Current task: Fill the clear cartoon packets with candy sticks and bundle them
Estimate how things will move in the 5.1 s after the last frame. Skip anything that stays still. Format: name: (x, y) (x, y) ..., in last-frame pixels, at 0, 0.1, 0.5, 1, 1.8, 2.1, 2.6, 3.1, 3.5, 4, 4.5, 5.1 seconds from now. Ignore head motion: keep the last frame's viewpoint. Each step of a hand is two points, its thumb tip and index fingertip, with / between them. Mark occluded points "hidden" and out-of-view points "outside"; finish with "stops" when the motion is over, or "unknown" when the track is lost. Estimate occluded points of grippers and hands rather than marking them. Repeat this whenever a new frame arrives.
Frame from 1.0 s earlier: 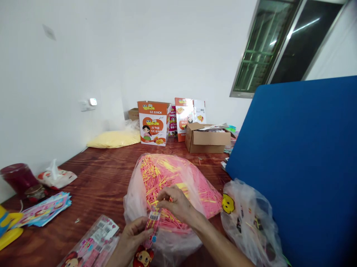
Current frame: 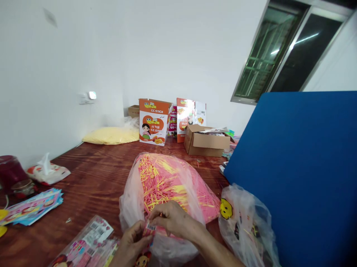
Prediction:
clear cartoon packet: (146, 241) (146, 238) (143, 236) (141, 246) outside outside outside outside hidden hidden hidden hidden
stack of filled candy packets: (89, 251) (89, 251) (89, 251) (89, 251) (89, 251) outside outside outside outside outside outside outside
left hand: (155, 234)/(152, 237) (154, 233)/(152, 235) (150, 227)/(149, 230) (149, 233)/(149, 239) outside outside/(81, 264) outside outside outside outside/(93, 260) outside outside/(90, 265)
right hand: (152, 221)/(148, 223) (153, 217)/(148, 217) (148, 221)/(150, 222) (150, 225)/(152, 228) outside outside outside outside outside outside outside outside

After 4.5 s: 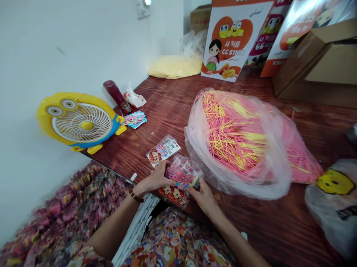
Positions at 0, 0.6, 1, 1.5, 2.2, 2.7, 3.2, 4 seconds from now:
stack of filled candy packets: (180, 179) (183, 180) (179, 177) (172, 174) (165, 176) (159, 171) (150, 172) (137, 170)
left hand: (176, 183)/(172, 165) (176, 187)/(171, 162) (182, 183)/(173, 160) (178, 183)/(170, 164) (173, 184)/(168, 165) (162, 178)/(158, 163) (152, 180)/(150, 166) (154, 183)/(152, 172)
right hand: (187, 186)/(189, 173) (187, 186)/(185, 173) (186, 182)/(185, 167) (189, 177)/(187, 171) (188, 169)/(187, 166) (190, 165)/(191, 161) (172, 163)/(171, 161) (160, 161)/(164, 165)

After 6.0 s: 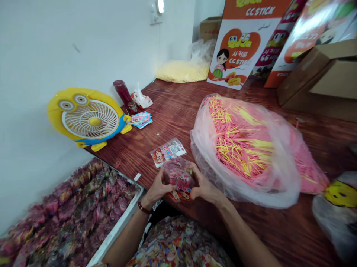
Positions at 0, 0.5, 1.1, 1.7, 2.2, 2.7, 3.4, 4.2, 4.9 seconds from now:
stack of filled candy packets: (180, 179) (187, 183) (197, 185) (193, 183) (159, 190) (109, 211) (108, 196) (111, 193) (111, 192)
left hand: (178, 186)/(174, 164) (191, 195)/(183, 165) (207, 202)/(192, 165) (207, 199)/(188, 170) (162, 214)/(146, 172) (108, 215)/(104, 196) (108, 194)/(109, 183) (103, 206)/(99, 193) (113, 204)/(100, 191)
right hand: (184, 192)/(181, 163) (190, 191)/(193, 168) (195, 198)/(202, 170) (191, 197)/(188, 180) unknown

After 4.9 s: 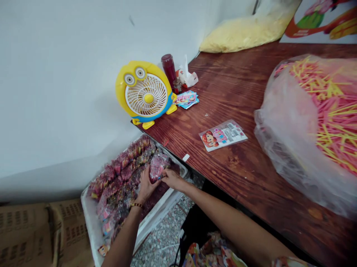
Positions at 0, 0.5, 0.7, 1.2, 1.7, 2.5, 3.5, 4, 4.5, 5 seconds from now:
stack of filled candy packets: (158, 167) (160, 167) (158, 168) (177, 171) stops
clear cartoon packet: hidden hidden hidden (225, 135) (221, 140) (298, 189) outside outside outside outside
left hand: (160, 178)/(149, 164) (162, 179)/(150, 165) (158, 179)/(146, 164) (224, 128)/(218, 128) (225, 129)/(220, 131) (325, 179)/(307, 182) outside outside outside outside
right hand: (163, 179)/(162, 177) (171, 170)/(169, 163) (177, 182)/(173, 174) (238, 210)/(230, 208) (298, 212)/(282, 210) (337, 176)/(332, 180) outside outside outside outside

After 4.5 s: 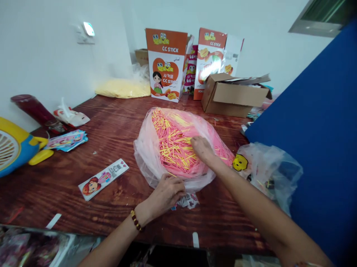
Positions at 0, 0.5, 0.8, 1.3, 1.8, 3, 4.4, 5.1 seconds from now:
clear cartoon packet: (184, 201) (182, 196) (170, 197) (158, 202) (159, 204) (159, 196) (167, 179) (159, 182)
bunch of yellow candy sticks: hidden hidden (191, 138) (187, 139) (182, 161) (187, 155) (172, 170) (162, 172)
left hand: (186, 193)/(185, 197) (183, 188)/(186, 192) (167, 190)/(173, 191) (155, 194)/(158, 198) (157, 195)/(159, 199) (161, 185)/(163, 187) (166, 169)/(168, 168) (158, 165)/(161, 164)
right hand: (193, 144)/(192, 145) (194, 140)/(193, 140) (194, 140)/(192, 141) (185, 141)/(185, 145) (179, 160)/(177, 158) (185, 153)/(184, 150) (184, 147)/(178, 146) (167, 163)/(171, 167)

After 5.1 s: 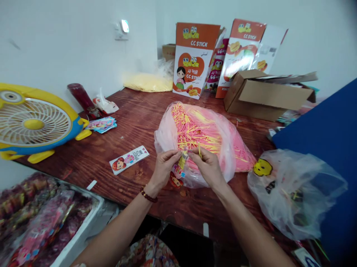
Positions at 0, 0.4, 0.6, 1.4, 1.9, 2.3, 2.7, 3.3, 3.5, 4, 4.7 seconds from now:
clear cartoon packet: (179, 169) (174, 166) (173, 168) (166, 172) (143, 174) (155, 178) stops
bunch of yellow candy sticks: (182, 161) (178, 159) (177, 160) (171, 164) (148, 164) (162, 169) stops
bunch of yellow candy sticks: hidden hidden hidden hidden hidden hidden hidden hidden (210, 135) (207, 146) (201, 153)
left hand: (180, 154)/(182, 154) (182, 165)/(179, 164) (180, 165)/(178, 167) (174, 170)/(175, 168) (152, 169)/(151, 169) (156, 166)/(156, 159) (137, 154)/(134, 149) stops
right hand: (190, 153)/(192, 157) (186, 152)/(187, 156) (181, 157)/(185, 160) (177, 159)/(184, 166) (188, 150)/(190, 155) (217, 146)/(214, 147) (214, 144)/(211, 144) (210, 141)/(211, 144) (209, 140)/(209, 144) (203, 140)/(202, 143) (198, 149)/(200, 149)

